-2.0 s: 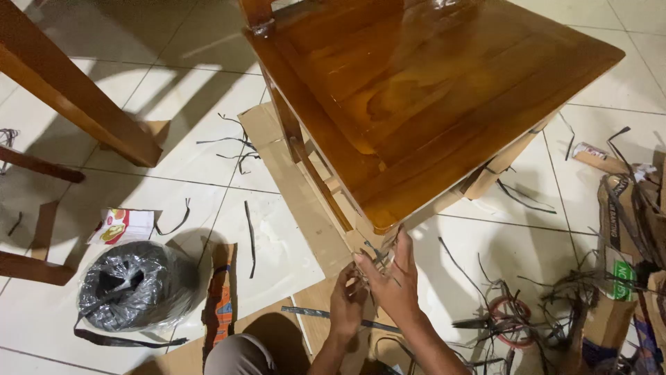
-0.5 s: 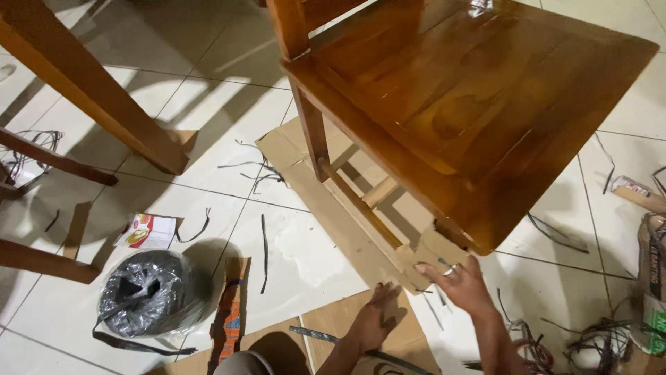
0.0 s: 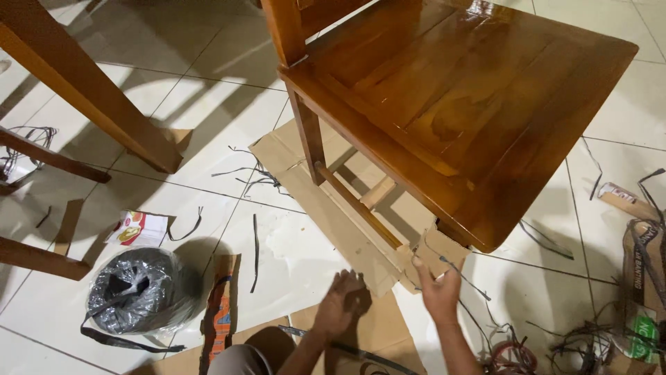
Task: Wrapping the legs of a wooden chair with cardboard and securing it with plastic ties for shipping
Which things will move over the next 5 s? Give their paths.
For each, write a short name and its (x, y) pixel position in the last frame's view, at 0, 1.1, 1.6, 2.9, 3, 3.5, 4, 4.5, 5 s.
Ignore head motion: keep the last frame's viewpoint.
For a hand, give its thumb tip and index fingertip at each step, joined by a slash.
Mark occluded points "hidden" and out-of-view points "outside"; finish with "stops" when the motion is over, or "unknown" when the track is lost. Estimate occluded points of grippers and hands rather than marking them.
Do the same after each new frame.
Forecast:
varnished wooden chair: (453, 115) (445, 95) (445, 114) (588, 148) stops
flattened plain cardboard sheet: (338, 208) (349, 196) (350, 234) (369, 237) stops
left hand: (357, 298)/(355, 273) (315, 146)/(302, 154) (321, 209)/(304, 209) outside outside outside outside outside outside
right hand: (416, 259)/(427, 250) (446, 257)/(457, 245) (465, 251)/(490, 238) outside outside outside outside outside outside

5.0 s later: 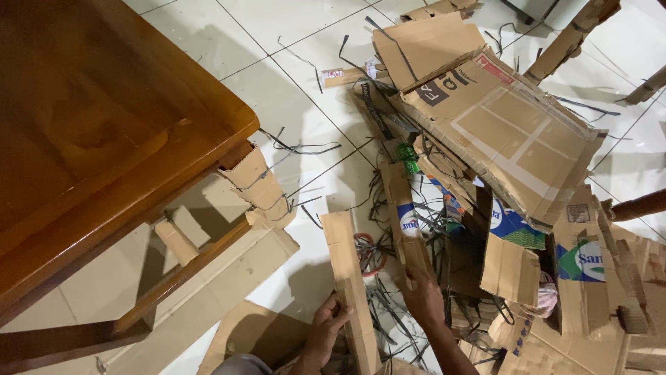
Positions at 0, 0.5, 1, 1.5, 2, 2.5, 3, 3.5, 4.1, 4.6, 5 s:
cardboard strip with red and white print: (352, 292) (359, 294) (396, 339) (399, 290) stops
folded cardboard strip with small blue logo: (406, 221) (411, 213) (355, 252) (314, 281) (309, 290) (325, 286) (353, 286) (266, 319) (169, 274) (192, 263) (191, 266)
left hand: (351, 309)/(354, 294) (358, 310)/(360, 307) (383, 346)/(386, 342) (331, 293)/(335, 281) (327, 293)/(325, 278) (349, 302)/(351, 306) (354, 308)/(353, 298) (288, 320)/(285, 330) (189, 309)/(153, 284) (183, 291)/(181, 294) (174, 295)/(161, 281)
right hand: (397, 275)/(402, 271) (432, 281)/(432, 266) (413, 284)/(405, 288) (388, 291)/(380, 286) (379, 292)/(373, 276) (355, 317)/(360, 283) (382, 306)/(391, 274) (302, 319)/(287, 285) (213, 261)/(182, 244) (223, 253)/(202, 238) (224, 258)/(203, 238)

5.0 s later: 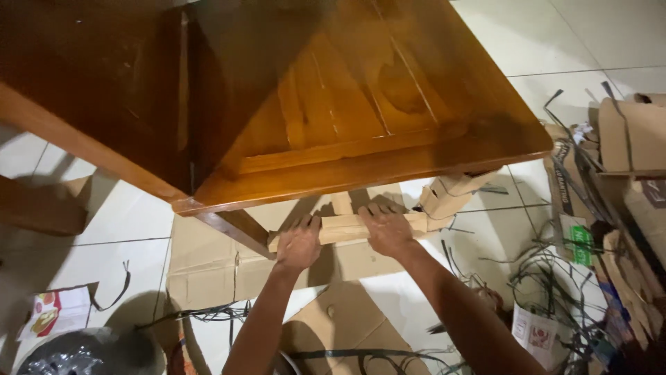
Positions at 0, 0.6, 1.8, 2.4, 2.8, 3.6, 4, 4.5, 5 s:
folded cardboard strip with small blue logo: (348, 229) (424, 311) outside stops
large QUATRO cardboard panel: (650, 224) (650, 224) (650, 224) (650, 224) outside outside (593, 235) (574, 223) (593, 233)
left hand: (318, 243)/(316, 226) (348, 303)/(346, 283) outside/(470, 370) outside/(464, 370) outside/(458, 369) outside (530, 309)/(541, 302) (517, 264)/(512, 260) (526, 306)/(516, 290)
right hand: (370, 237)/(363, 212) (419, 295)/(404, 285) (659, 355)/(614, 358) outside outside outside outside outside outside

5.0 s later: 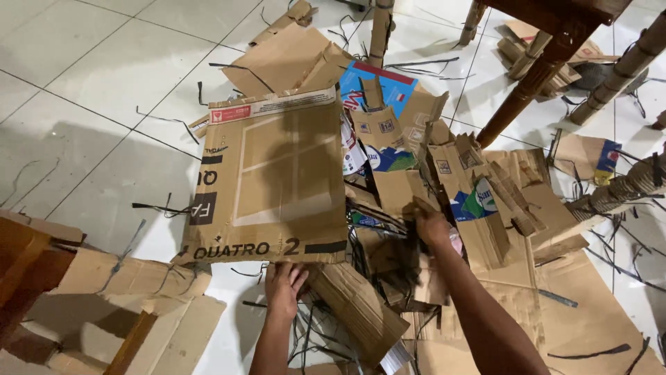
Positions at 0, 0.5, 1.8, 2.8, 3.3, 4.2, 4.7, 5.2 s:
wide cardboard piece with blue-green SanQua logo: (393, 165) (327, 240) (321, 245) stops
notched brown cardboard strip: (371, 96) (371, 96) (387, 194) outside outside outside outside outside
left hand: (290, 262)/(282, 255) (312, 285)/(309, 267) (349, 292)/(320, 275) outside outside outside outside outside
right hand: (417, 208)/(410, 198) (369, 288)/(364, 291) (430, 279)/(433, 265) outside (204, 371)/(180, 360) (104, 351)/(78, 352) (114, 351)/(97, 351) (156, 337)/(143, 336)

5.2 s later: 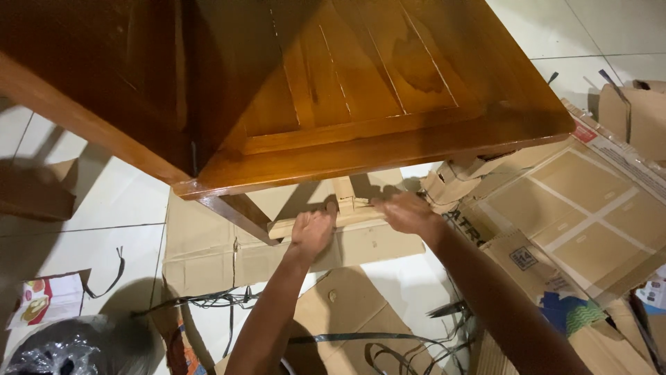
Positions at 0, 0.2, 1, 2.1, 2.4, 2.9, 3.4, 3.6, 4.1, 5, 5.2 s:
wide cardboard piece with blue-green SanQua logo: (557, 310) (557, 310) (557, 310) (557, 310) (557, 310) (557, 310) (557, 310) (557, 310) (557, 310) (557, 310) (535, 330)
notched brown cardboard strip: (349, 218) (350, 218) (346, 221) (333, 232) (332, 233) (336, 233) stops
left hand: (336, 231)/(332, 204) (336, 230)/(333, 207) (328, 231)/(329, 214) (368, 224)/(372, 212) (368, 232)/(367, 227) (371, 242)/(370, 226) stops
right hand: (389, 222)/(382, 211) (379, 226)/(393, 219) (375, 225)/(385, 224) (384, 232)/(389, 234) (395, 230)/(386, 220) (391, 240)/(392, 230) (454, 228)/(485, 218) (433, 219)/(454, 222) (443, 240)/(459, 217) (480, 303)/(444, 280) (456, 276)/(451, 272)

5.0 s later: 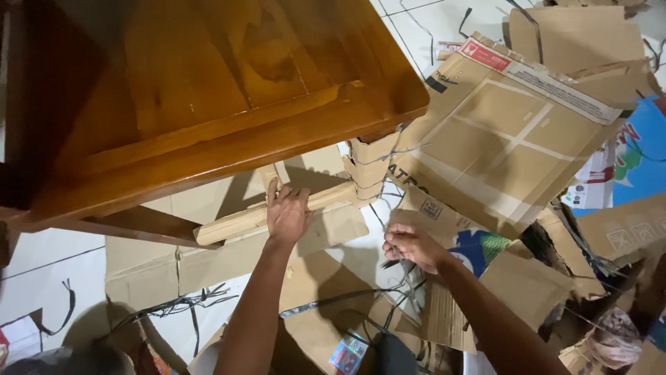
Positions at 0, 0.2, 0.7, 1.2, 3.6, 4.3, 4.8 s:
wide cardboard piece with blue-green SanQua logo: (481, 255) (468, 258) (457, 263) (477, 240) (585, 262) stops
short black plastic tie: hidden hidden hidden hidden hidden (436, 194) (353, 265)
left hand: (310, 213)/(306, 201) (311, 211)/(306, 198) (312, 210)/(306, 196) (364, 242)/(346, 223) outside/(409, 360) (370, 298)/(377, 295) (355, 267)/(354, 251)
right hand: (412, 247)/(385, 235) (387, 227)/(384, 225) (423, 247)/(438, 225) (507, 238)/(516, 237) (432, 199)/(434, 198) (435, 192)/(435, 192) (355, 266)/(355, 264)

